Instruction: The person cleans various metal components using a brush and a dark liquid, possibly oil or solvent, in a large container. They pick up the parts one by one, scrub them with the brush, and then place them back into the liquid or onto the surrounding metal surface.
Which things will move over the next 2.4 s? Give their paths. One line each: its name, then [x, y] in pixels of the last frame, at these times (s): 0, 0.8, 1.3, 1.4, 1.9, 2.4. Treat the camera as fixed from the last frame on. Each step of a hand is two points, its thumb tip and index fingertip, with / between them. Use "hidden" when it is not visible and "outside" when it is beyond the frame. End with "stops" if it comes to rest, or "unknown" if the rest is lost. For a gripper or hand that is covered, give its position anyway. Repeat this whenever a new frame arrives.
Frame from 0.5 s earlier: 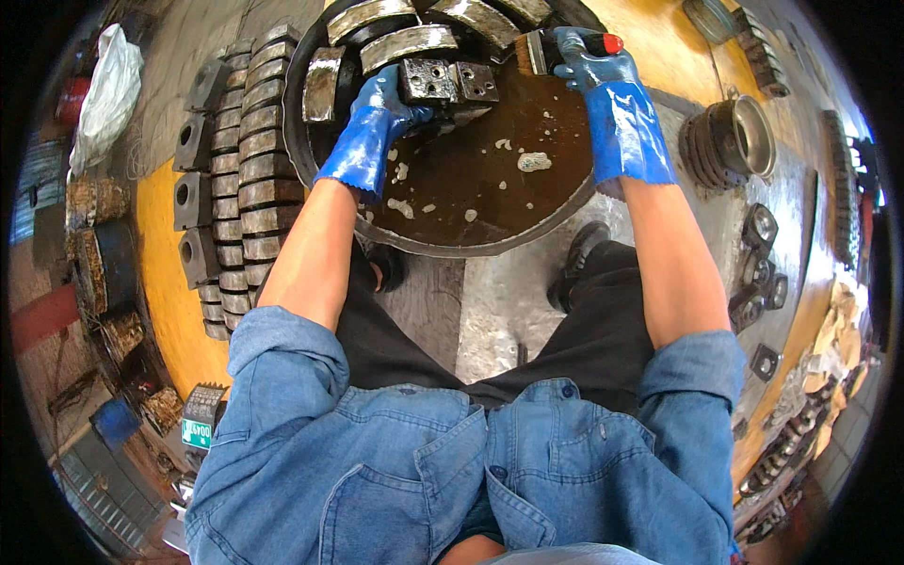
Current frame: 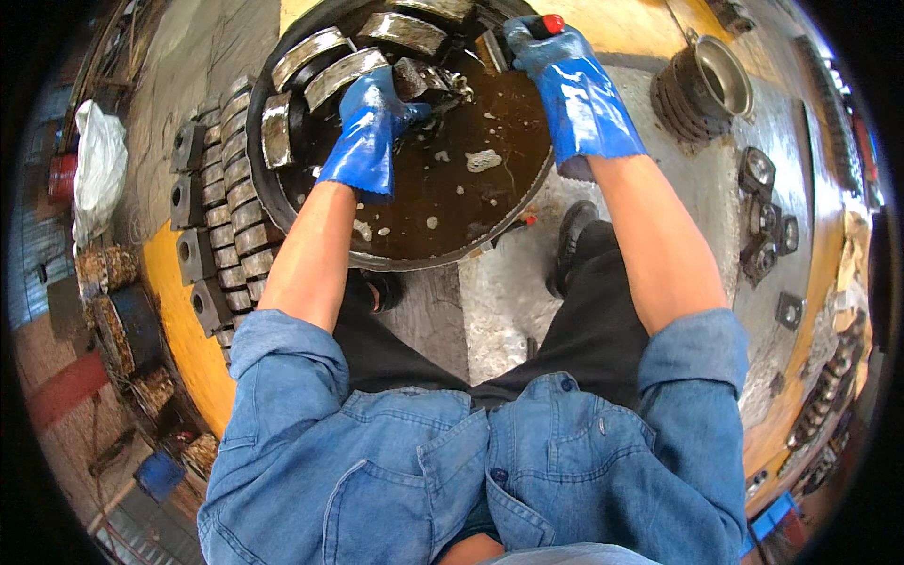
curved metal block with holes: [427, 81] [455, 76] [438, 84] [436, 85] [429, 115] [427, 132]
paintbrush with red-tipped handle: [514, 40] [527, 25] [528, 31] [524, 30] [515, 34] [486, 60]
left hand: [425, 110]/[400, 80] [437, 107]/[423, 79] [437, 131]/[409, 91] [436, 133]/[406, 95] [437, 160]/[408, 138] [427, 168]/[419, 157]
right hand: [505, 33]/[507, 35] [513, 31]/[518, 34] [515, 28]/[523, 32] [513, 27]/[520, 30] [505, 34]/[515, 37] [482, 50]/[494, 57]

